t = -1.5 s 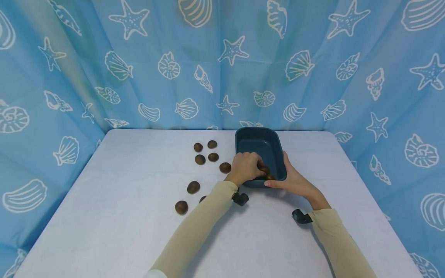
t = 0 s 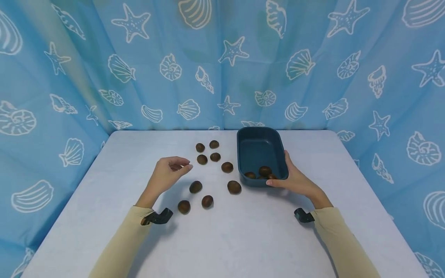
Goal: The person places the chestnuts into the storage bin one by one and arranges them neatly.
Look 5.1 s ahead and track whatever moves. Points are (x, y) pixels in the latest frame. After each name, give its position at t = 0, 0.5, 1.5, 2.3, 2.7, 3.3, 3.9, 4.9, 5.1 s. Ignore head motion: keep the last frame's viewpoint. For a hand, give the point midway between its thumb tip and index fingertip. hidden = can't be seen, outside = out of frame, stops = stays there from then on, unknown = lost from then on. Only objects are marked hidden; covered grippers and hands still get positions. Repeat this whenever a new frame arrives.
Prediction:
brown chestnut: (184, 207) (184, 207) (184, 206) (199, 187) (209, 178) (231, 161) (250, 158) (258, 168) (259, 168)
left hand: (196, 164) (192, 184) (192, 207) (204, 186) (214, 177) (235, 161) (255, 157) (261, 168) (262, 169)

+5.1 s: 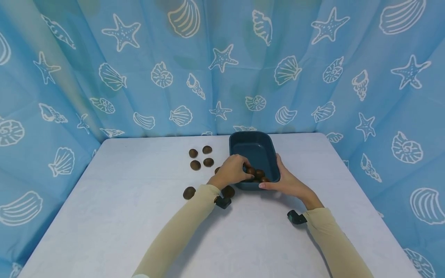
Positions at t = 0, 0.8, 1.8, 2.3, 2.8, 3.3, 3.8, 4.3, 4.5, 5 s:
brown chestnut: (189, 193) (189, 193) (189, 193) (189, 193) (189, 193) (189, 192) (189, 193) (189, 188) (191, 185) (197, 179)
left hand: (254, 172) (257, 173) (250, 160) (213, 159) (193, 178) (195, 189) (196, 192) (195, 187) (196, 185) (202, 178)

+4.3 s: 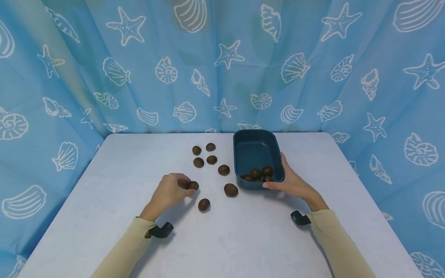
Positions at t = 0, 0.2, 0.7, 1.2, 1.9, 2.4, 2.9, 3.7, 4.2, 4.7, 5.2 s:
brown chestnut: (193, 186) (194, 183) (201, 177) (215, 167) (236, 158) (244, 159) (247, 164) (248, 168) (247, 169) (244, 173) (244, 173)
left hand: (198, 185) (200, 183) (206, 177) (218, 168) (240, 158) (248, 159) (250, 163) (250, 168) (250, 170) (246, 157) (212, 144)

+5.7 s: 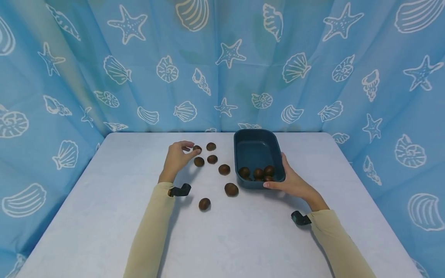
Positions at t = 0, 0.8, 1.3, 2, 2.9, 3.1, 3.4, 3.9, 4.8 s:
brown chestnut: (199, 161) (198, 160) (199, 161) (198, 160) (210, 151) (214, 150) (221, 148) (235, 145) (246, 157)
left hand: (202, 148) (204, 159) (205, 161) (204, 162) (214, 151) (217, 151) (224, 149) (238, 147) (250, 157)

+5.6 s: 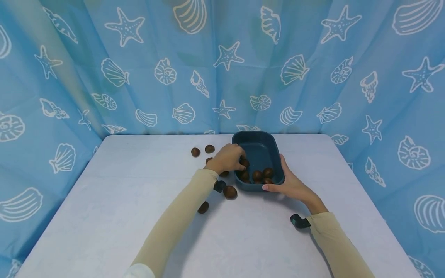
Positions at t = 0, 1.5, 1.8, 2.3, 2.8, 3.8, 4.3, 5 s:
brown chestnut: (195, 152) (195, 152) (195, 152) (195, 152) (195, 152) (196, 148) (205, 142) (230, 145)
left hand: (248, 163) (227, 144) (204, 140) (195, 144) (198, 149) (201, 148) (209, 143) (232, 146)

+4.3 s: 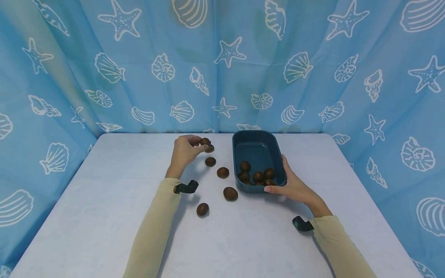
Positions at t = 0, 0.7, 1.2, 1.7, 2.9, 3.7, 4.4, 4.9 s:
brown chestnut: (205, 142) (231, 145) (246, 152) (251, 159) (252, 167) stops
left hand: (209, 143) (233, 146) (248, 151) (254, 159) (255, 166) (254, 159) (210, 151) (201, 179)

